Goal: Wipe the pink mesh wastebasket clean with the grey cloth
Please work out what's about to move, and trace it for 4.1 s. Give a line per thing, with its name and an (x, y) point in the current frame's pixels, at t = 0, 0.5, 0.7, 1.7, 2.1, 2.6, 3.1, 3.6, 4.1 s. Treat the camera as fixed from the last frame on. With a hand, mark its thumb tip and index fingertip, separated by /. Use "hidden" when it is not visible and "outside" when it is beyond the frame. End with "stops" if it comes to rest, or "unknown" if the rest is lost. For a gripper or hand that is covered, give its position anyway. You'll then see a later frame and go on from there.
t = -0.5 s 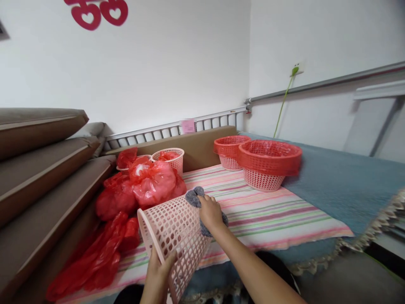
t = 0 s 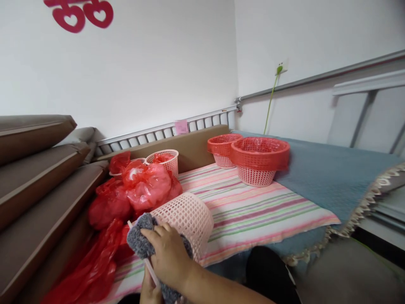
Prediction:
pink mesh wastebasket: (178, 222) (175, 242) (176, 241) (166, 245) (176, 238) (169, 241) (169, 242) (171, 235) (167, 239)
grey cloth: (144, 236) (194, 198) (198, 197) (160, 222) (200, 199) (169, 216) (171, 215) (196, 202) (189, 206)
left hand: (166, 268)/(156, 248) (178, 271)/(163, 250) (181, 271)/(168, 250) (184, 276)/(173, 252) (184, 278)/(183, 259) (178, 282)/(177, 265) (181, 278)/(180, 262) (171, 242)/(163, 229) (176, 254)/(167, 235)
right hand: (147, 253)/(139, 232) (199, 204)/(193, 195) (204, 201)/(198, 192) (170, 230)/(161, 217) (205, 204)/(200, 194) (176, 228)/(169, 213) (180, 221)/(173, 209) (203, 211)/(198, 198) (196, 216)/(190, 202)

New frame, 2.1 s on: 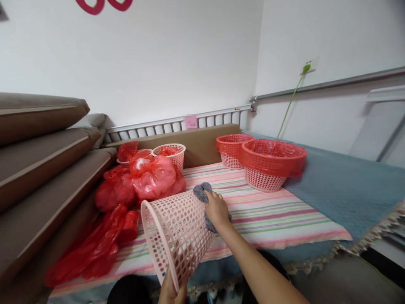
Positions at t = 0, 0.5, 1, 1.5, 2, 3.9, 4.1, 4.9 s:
pink mesh wastebasket: (179, 230) (172, 232) (171, 233) (174, 227) (170, 229) hidden (180, 212) (177, 230)
grey cloth: (204, 195) (173, 208) (175, 207) (201, 198) (194, 201) (155, 222) (166, 221) (203, 198)
left hand: (185, 269)/(184, 251) (179, 272)/(178, 255) (181, 269)/(181, 253) (175, 233)/(166, 219) (179, 246)/(170, 226) unknown
right hand: (210, 201)/(205, 191) (180, 221)/(174, 205) (184, 215)/(177, 201) (207, 207)/(202, 194) (199, 211)/(195, 197) (163, 246)/(154, 217) (181, 232)/(171, 209) (212, 207)/(207, 191)

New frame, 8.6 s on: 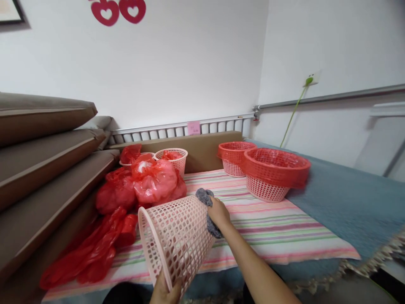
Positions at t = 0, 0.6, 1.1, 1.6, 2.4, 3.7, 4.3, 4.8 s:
pink mesh wastebasket: (177, 236) (181, 224) (175, 236) (177, 233) (169, 236) (184, 220) (183, 230) (178, 231)
grey cloth: (206, 201) (151, 229) (198, 200) (203, 200) (167, 209) (158, 224) (210, 203) (191, 207)
left hand: (182, 271)/(182, 249) (180, 279)/(176, 262) (183, 277)/(186, 261) (170, 240)/(159, 223) (174, 260)/(163, 237) (176, 260)/(170, 243) (180, 243)/(165, 225) (180, 258)/(173, 237)
right hand: (212, 206)/(207, 196) (159, 245)/(156, 222) (202, 208)/(198, 196) (208, 208)/(205, 196) (178, 219)/(172, 203) (164, 241)/(159, 222) (216, 214)/(212, 200) (196, 219)/(191, 203)

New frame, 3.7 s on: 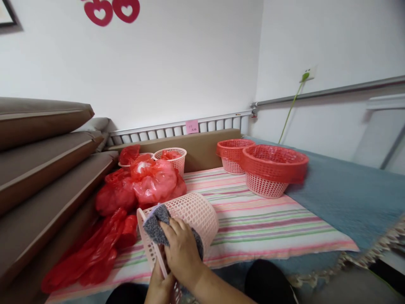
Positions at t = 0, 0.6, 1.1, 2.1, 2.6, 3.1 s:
pink mesh wastebasket: (184, 220) (183, 229) (177, 231) (192, 209) (192, 197) (191, 207)
grey cloth: (158, 225) (209, 201) (190, 206) (212, 190) (184, 201) (212, 188)
left hand: (176, 260)/(170, 243) (179, 242)/(164, 225) (180, 258)/(173, 237) (203, 240)/(202, 226) (201, 215)/(201, 209) (205, 239)/(197, 224)
right hand: (163, 241)/(158, 223) (216, 212)/(211, 198) (195, 218)/(190, 203) (216, 197)/(213, 186) (193, 216)/(184, 198) (218, 193)/(214, 182)

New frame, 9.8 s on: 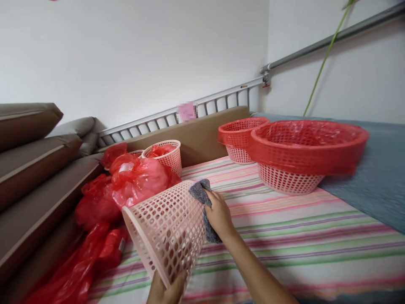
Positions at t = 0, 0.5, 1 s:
pink mesh wastebasket: (171, 228) (175, 212) (170, 233)
grey cloth: (202, 195) (159, 226) (207, 194)
left hand: (182, 263)/(178, 242) (191, 255)/(194, 238) (184, 276)/(179, 243)
right hand: (209, 206)/(201, 189) (176, 243)/(162, 218) (215, 204)/(206, 187)

